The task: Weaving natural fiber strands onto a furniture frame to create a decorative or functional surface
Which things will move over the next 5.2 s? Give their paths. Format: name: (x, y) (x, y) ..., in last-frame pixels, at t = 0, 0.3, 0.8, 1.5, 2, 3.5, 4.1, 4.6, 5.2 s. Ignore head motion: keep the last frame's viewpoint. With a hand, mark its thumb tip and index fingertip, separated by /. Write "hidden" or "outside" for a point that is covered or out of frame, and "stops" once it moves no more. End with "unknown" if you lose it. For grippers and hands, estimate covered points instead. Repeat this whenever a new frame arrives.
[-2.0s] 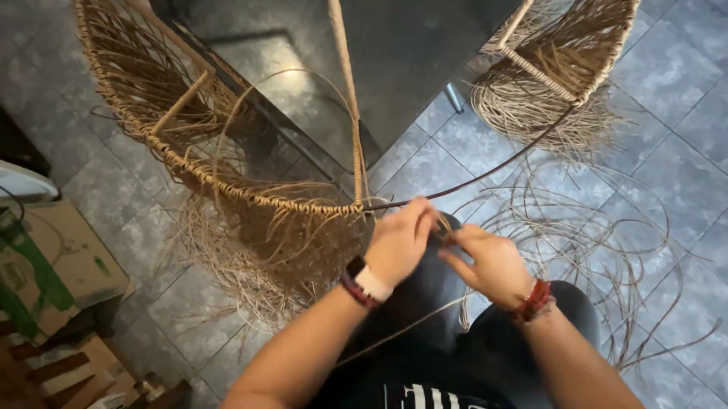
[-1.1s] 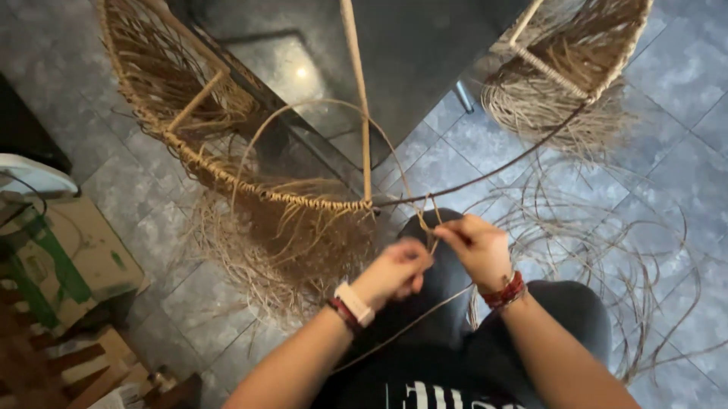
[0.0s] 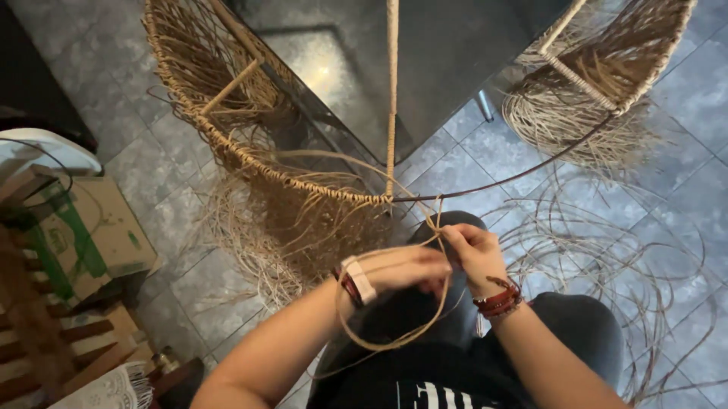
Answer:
long tan fiber strand: (437, 241) (432, 245) (426, 245) (395, 252) (393, 248) (396, 249) (388, 233) (392, 241) hidden
left hand: (451, 264)/(445, 276) (437, 307)/(421, 312) (427, 333)/(403, 339) (411, 273)/(402, 275) (402, 252)/(398, 247) (374, 209)/(387, 202) (392, 242)/(391, 257) (366, 261)/(382, 258) (667, 319)/(679, 329)
right hand: (444, 229)/(440, 235) (439, 229)/(434, 235) (436, 233)/(431, 239) (417, 236)/(412, 242) (407, 242)/(403, 251) (403, 271)/(398, 284) (399, 208)/(401, 201) (420, 218)/(423, 197) (656, 332)/(659, 314)

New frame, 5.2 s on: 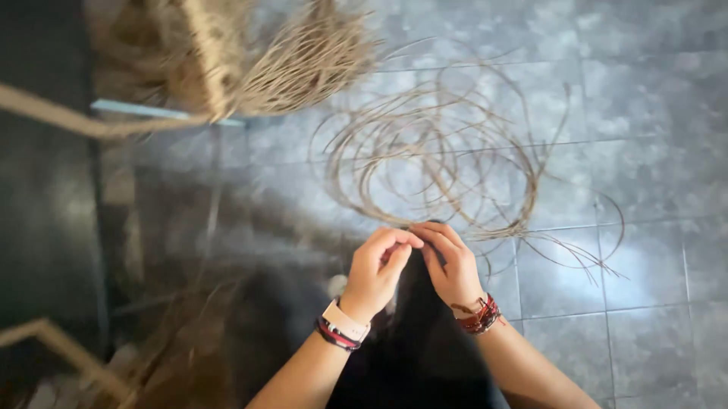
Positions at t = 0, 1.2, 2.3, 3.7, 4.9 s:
long tan fiber strand: hidden (438, 181) (473, 202) (428, 289) (456, 309)
left hand: (408, 243)/(419, 243) (419, 161)/(422, 162) (445, 143)/(447, 146) (435, 257)/(439, 272) (394, 233)/(420, 229)
right hand: (423, 245)/(412, 230) (429, 199)/(432, 186) (500, 205)/(493, 213) (426, 290)/(417, 253) (422, 305)/(417, 331)

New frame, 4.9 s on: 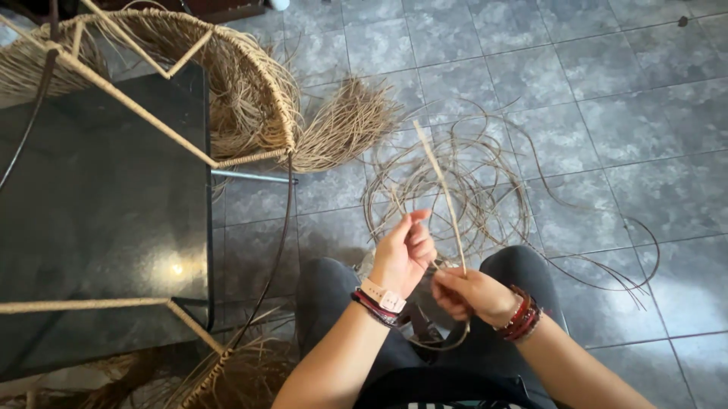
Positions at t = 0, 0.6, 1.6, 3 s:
long tan fiber strand: (462, 268) (451, 267) (399, 276) (423, 267)
left hand: (409, 213)/(427, 207) (418, 226)/(435, 218) (355, 227)/(390, 219) (408, 279)/(395, 285)
right hand: (437, 273)/(436, 294) (425, 278)/(439, 295) (412, 285)/(404, 307) (450, 265)/(453, 267)

